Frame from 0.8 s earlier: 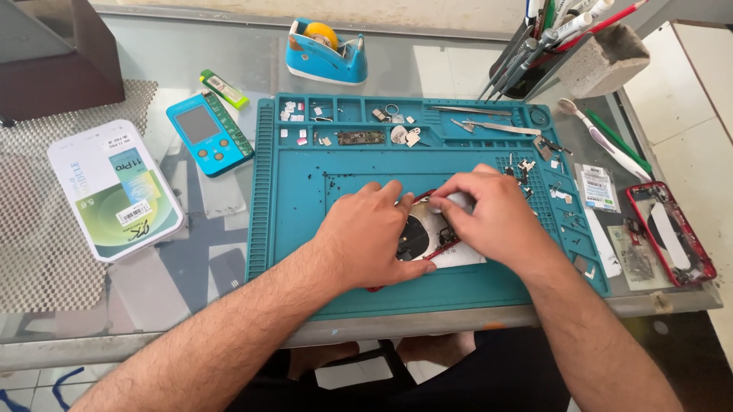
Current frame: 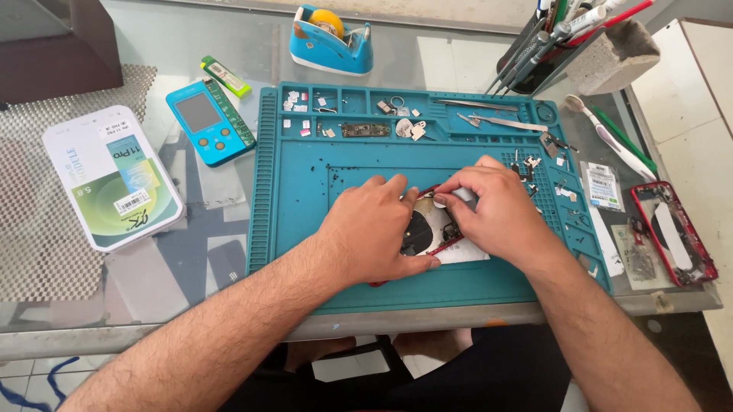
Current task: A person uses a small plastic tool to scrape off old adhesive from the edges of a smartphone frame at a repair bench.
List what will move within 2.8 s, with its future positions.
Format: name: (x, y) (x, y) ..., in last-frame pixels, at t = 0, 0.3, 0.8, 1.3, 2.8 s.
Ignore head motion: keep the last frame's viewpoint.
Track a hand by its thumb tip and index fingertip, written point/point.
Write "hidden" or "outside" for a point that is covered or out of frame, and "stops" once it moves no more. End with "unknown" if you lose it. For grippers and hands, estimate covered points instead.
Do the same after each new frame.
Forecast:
red smartphone frame: (417, 232) (418, 233) (417, 234) (415, 233) (408, 254)
flat gray scraping tool: (462, 197) (462, 198) (466, 181) (462, 191) (476, 160)
left hand: (431, 263)/(409, 197) (431, 262)/(409, 197) (428, 263)/(409, 196) (426, 265)/(408, 197) (400, 263)/(419, 189)
right hand: (440, 195)/(440, 198) (437, 196)/(439, 197) (467, 185)/(453, 175) (456, 192)/(448, 175) (465, 164)/(458, 162)

